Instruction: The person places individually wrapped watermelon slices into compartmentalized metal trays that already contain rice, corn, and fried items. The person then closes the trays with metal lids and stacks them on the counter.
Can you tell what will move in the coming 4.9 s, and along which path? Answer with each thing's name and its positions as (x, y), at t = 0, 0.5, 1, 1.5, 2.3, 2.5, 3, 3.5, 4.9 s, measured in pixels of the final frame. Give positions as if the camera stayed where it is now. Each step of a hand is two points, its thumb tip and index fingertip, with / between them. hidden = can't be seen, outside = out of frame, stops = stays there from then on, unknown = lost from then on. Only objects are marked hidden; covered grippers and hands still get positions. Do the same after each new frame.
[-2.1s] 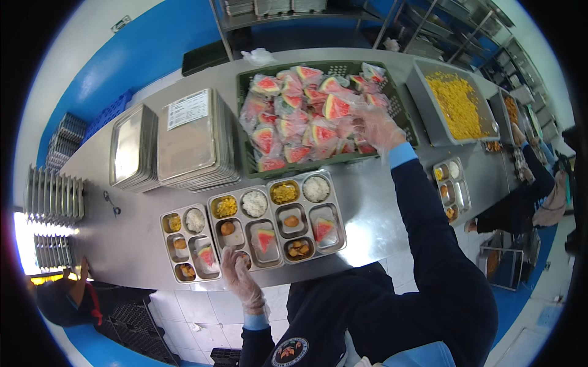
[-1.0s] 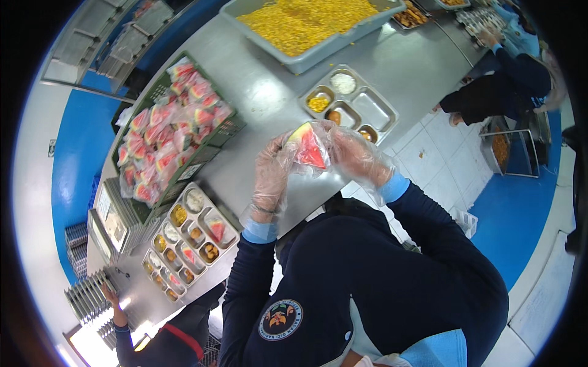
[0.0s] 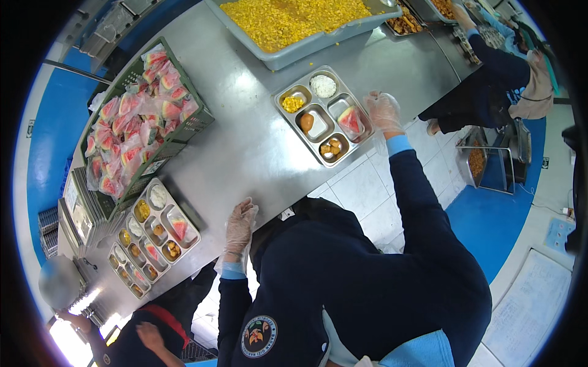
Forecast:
metal compartment tray with food: (324, 116) (266, 152) (199, 197) (173, 217) (149, 240) stops
left hand: (254, 209)/(250, 201) (229, 237)/(227, 233) (208, 259)/(207, 255) (202, 265)/(202, 258) (183, 273)/(186, 257) (149, 272)/(151, 240) (106, 253)/(112, 201) (232, 212)/(255, 199) (264, 356)/(221, 275)
right hand: (364, 100)/(367, 100) (302, 135)/(300, 125) (229, 175)/(228, 161) (200, 194)/(202, 178) (180, 217)/(184, 204) (179, 248)/(180, 237) (173, 268)/(176, 261) (243, 293)/(223, 242) (301, 307)/(292, 298)

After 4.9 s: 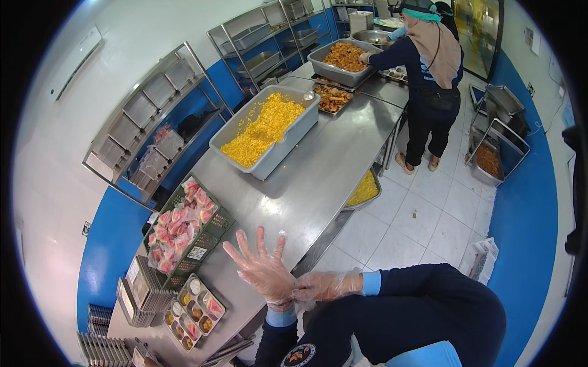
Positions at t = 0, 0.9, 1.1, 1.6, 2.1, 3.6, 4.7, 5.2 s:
left hand: (235, 271)/(226, 241) (294, 336)/(295, 337) (283, 334)/(286, 336) (288, 309)/(287, 307) (293, 328)/(296, 328) (216, 287)/(225, 282) (187, 232)/(185, 234) (174, 247)/(177, 240)
right hand: (293, 294)/(292, 296) (417, 253)/(420, 256) (399, 262)/(404, 263) (365, 251)/(368, 252) (383, 266)/(388, 267) (345, 212)/(351, 218) (345, 209)/(351, 219) (334, 228)/(346, 235)

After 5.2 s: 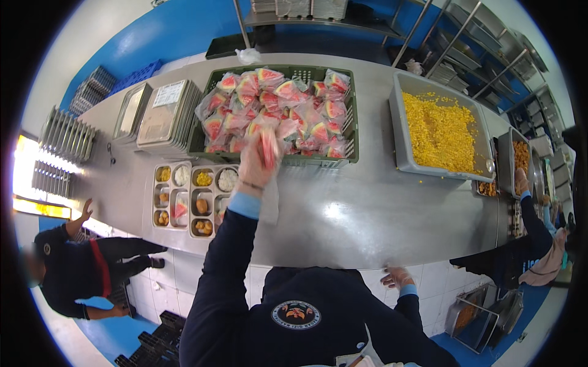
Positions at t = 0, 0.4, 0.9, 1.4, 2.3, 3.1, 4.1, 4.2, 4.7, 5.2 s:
wrapped watermelon slice: (266, 147) (290, 236) (257, 233) (261, 229) (264, 231) (256, 197) (257, 203) (253, 207) (248, 218) (250, 210)
wrapped watermelon slice: (287, 90) (287, 90) (291, 92) (293, 93) (297, 107) (283, 195) (261, 196) (259, 205) (254, 215) (255, 206)
left hand: (257, 132)/(268, 128) (280, 215)/(295, 211) (251, 214)/(264, 211) (254, 211)/(266, 209) (259, 215)/(271, 211) (255, 195)/(261, 169) (256, 193)/(259, 184) (248, 197)/(254, 188) (241, 204)/(251, 195) (240, 197)/(250, 188)
right hand: (387, 261)/(383, 271) (351, 174)/(344, 177) (302, 92)/(310, 93) (298, 97)/(305, 97) (306, 115)/(305, 112) (291, 199)/(292, 184) (263, 205)/(270, 184) (271, 179)/(276, 174) (259, 140)/(255, 125) (273, 123)/(278, 117)

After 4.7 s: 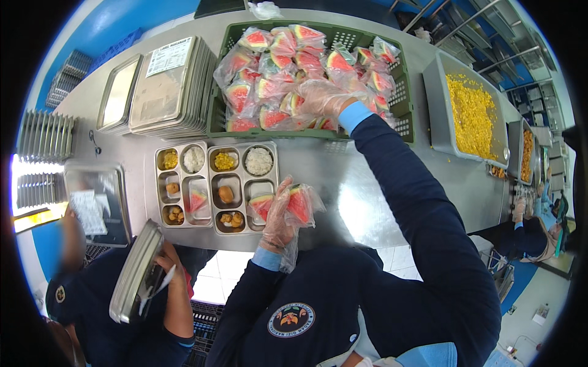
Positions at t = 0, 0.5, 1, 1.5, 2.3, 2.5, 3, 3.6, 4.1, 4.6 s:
wrapped watermelon slice: (292, 207) (294, 197) (309, 190) (304, 202) (295, 202) (310, 202) (379, 243) (449, 303) (483, 268) (500, 242)
wrapped watermelon slice: hidden (322, 99) (316, 186) (301, 199) (285, 206) (295, 206) (365, 243) hidden hidden hidden
wrapped watermelon slice: (293, 104) (293, 104) (293, 104) (292, 102) (333, 107) (352, 148) (419, 222) (467, 294) (491, 261) (508, 240)
left hand: (284, 193)/(290, 179) (283, 185)/(289, 171) (283, 174)/(308, 159) (296, 189)/(302, 176) (281, 197)/(296, 165) (292, 204)/(319, 156) (375, 236)/(387, 205) (459, 305)/(454, 288) (492, 265)/(488, 257) (506, 242)/(500, 235)
right hand: (297, 112)/(289, 92) (323, 94)/(327, 87) (320, 171)/(320, 165) (291, 91)/(301, 84) (341, 93)/(342, 97) (364, 126)/(360, 132) (437, 211)/(432, 197) (460, 296)/(455, 285) (484, 261)/(481, 258) (502, 239)/(497, 235)

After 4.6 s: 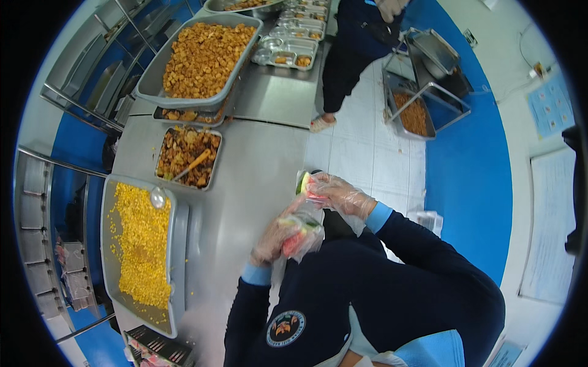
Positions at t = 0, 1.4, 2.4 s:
wrapped watermelon slice: (300, 236) (275, 169) (267, 207)
wrapped watermelon slice: (311, 187) (296, 39) hidden
left hand: (298, 229)/(300, 198) (240, 182)/(254, 159) (241, 228)/(254, 197)
right hand: (313, 186)/(309, 183) (285, 107)/(282, 110) (278, 230)/(269, 215)

